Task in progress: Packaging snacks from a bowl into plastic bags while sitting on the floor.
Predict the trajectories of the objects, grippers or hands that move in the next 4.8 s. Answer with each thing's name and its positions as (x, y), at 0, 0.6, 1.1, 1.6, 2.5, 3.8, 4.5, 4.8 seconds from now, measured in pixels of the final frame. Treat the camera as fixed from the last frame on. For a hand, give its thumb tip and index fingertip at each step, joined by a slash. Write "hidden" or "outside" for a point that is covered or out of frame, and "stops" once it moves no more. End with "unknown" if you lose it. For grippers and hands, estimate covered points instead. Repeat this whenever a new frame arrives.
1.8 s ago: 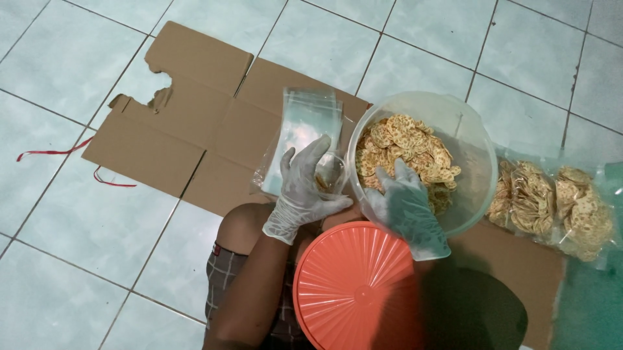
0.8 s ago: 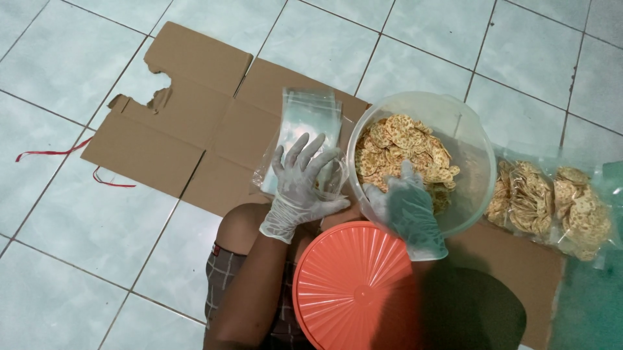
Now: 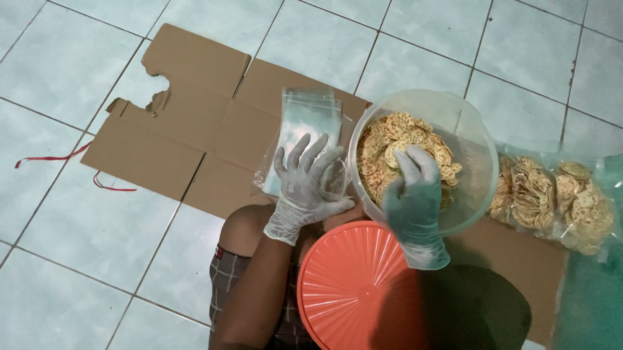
round tempeh chip: (396, 154) (356, 183) hidden hidden hidden hidden hidden hidden
right hand: (400, 175)/(396, 151) (364, 189)/(358, 180) (344, 199)/(340, 177) (376, 192)/(368, 178) (382, 178)/(382, 177) (372, 201)/(370, 189) (373, 191)/(375, 188) (376, 189)/(370, 185)

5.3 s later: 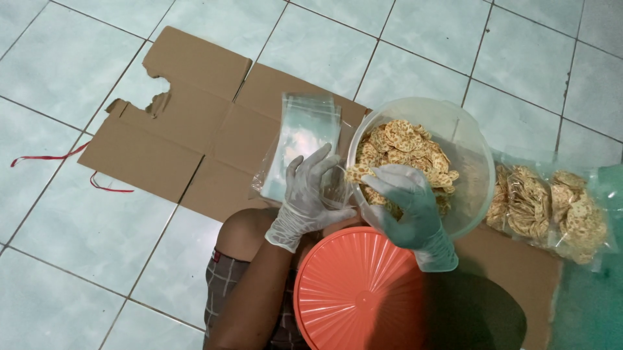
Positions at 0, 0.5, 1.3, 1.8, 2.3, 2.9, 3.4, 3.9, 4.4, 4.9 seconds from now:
round tempeh chip: hidden hidden hidden hidden hidden (370, 177) (344, 176) hidden hidden hidden
right hand: (364, 208)/(365, 180) (372, 192)/(361, 171) (368, 197)/(378, 175) (380, 194)/(375, 169) (383, 181)/(379, 172) (368, 199)/(371, 177) (354, 213)/(352, 183) (350, 216)/(346, 186) (370, 194)/(372, 181) (366, 199)/(358, 172)

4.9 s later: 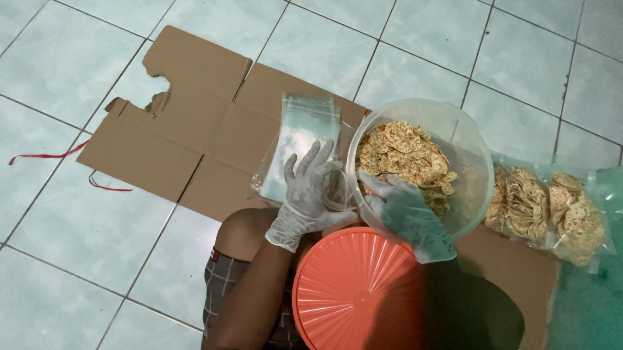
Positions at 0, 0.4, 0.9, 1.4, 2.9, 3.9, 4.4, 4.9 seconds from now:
round tempeh chip: hidden hidden (371, 181) (340, 178) hidden hidden hidden hidden
left hand: (361, 220)/(339, 164) (361, 215)/(334, 166) (357, 210)/(336, 166) (358, 207)/(336, 158) (355, 210)/(339, 155) (353, 211)/(338, 155) (357, 212)/(339, 157) (357, 208)/(333, 153)
right hand: (365, 199)/(357, 172) (372, 185)/(371, 168) (384, 185)/(372, 183) (360, 197)/(348, 185) (379, 173)/(370, 163) (365, 193)/(363, 182) (377, 180)/(371, 176) (356, 199)/(354, 182)

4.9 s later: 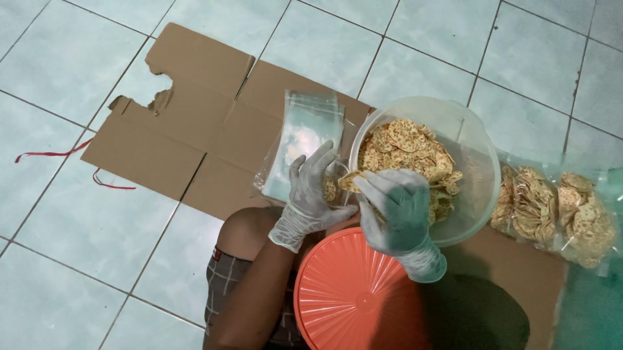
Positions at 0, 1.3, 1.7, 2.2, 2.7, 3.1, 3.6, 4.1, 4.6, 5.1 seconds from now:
round tempeh chip: (349, 181) (337, 187) (337, 188) (336, 189) (338, 174) (337, 185) hidden hidden hidden hidden
left hand: (361, 208)/(336, 152) (364, 213)/(340, 153) (364, 212)/(341, 152) (365, 208)/(340, 153) (362, 219)/(336, 152) (364, 217)/(339, 152) (361, 215)/(343, 152) (359, 210)/(349, 156) stops
right hand: (359, 199)/(358, 181) (344, 213)/(340, 185) (344, 212)/(342, 187) (341, 214)/(339, 187) (340, 207)/(343, 171) (341, 212)/(337, 188) (340, 210)/(337, 188) (372, 190)/(364, 171) (372, 207)/(370, 181) (372, 193)/(375, 169)

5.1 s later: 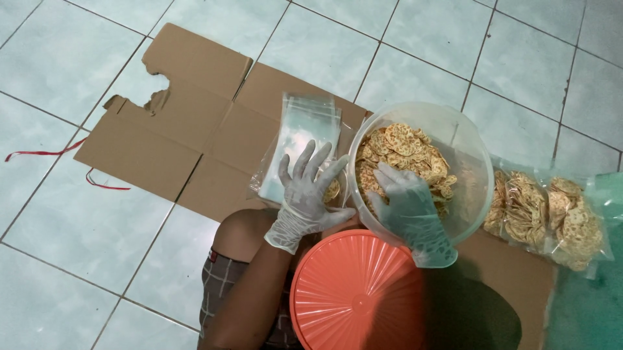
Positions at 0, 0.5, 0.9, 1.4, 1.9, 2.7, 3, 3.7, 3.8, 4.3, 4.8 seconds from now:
round tempeh chip: hidden (379, 178) (339, 186) (338, 186) (336, 186) hidden hidden hidden hidden hidden hidden
right hand: (368, 195)/(372, 172) (383, 185)/(377, 175) (349, 211)/(344, 193) (342, 213)/(341, 192) (339, 219)/(337, 193) (372, 192)/(368, 172) (372, 206)/(364, 185) (367, 211)/(369, 182) (367, 213)/(364, 184) (370, 212)/(356, 185) (368, 198)/(360, 174)

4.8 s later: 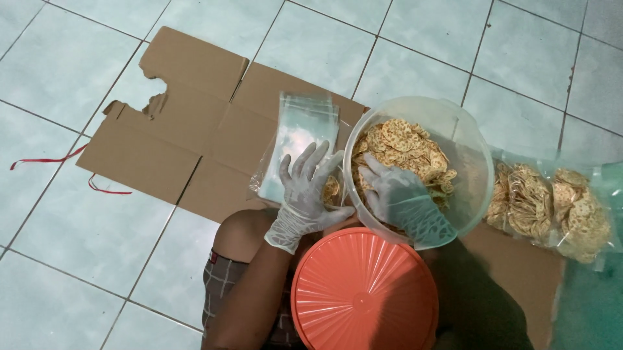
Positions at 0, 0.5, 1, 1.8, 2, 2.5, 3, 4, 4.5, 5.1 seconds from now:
round tempeh chip: hidden hidden (373, 174) (330, 192) (331, 195) hidden hidden hidden hidden hidden
round tempeh chip: hidden hidden hidden hidden hidden hidden hidden hidden (370, 183) (338, 186)
right hand: (367, 195)/(358, 171) (375, 185)/(363, 167) (377, 182)/(372, 176) (339, 214)/(332, 190) (335, 216)/(328, 190) (339, 210)/(331, 188) (372, 205)/(365, 185) (368, 208)/(371, 187) (375, 189)/(370, 180) (353, 206)/(346, 192)

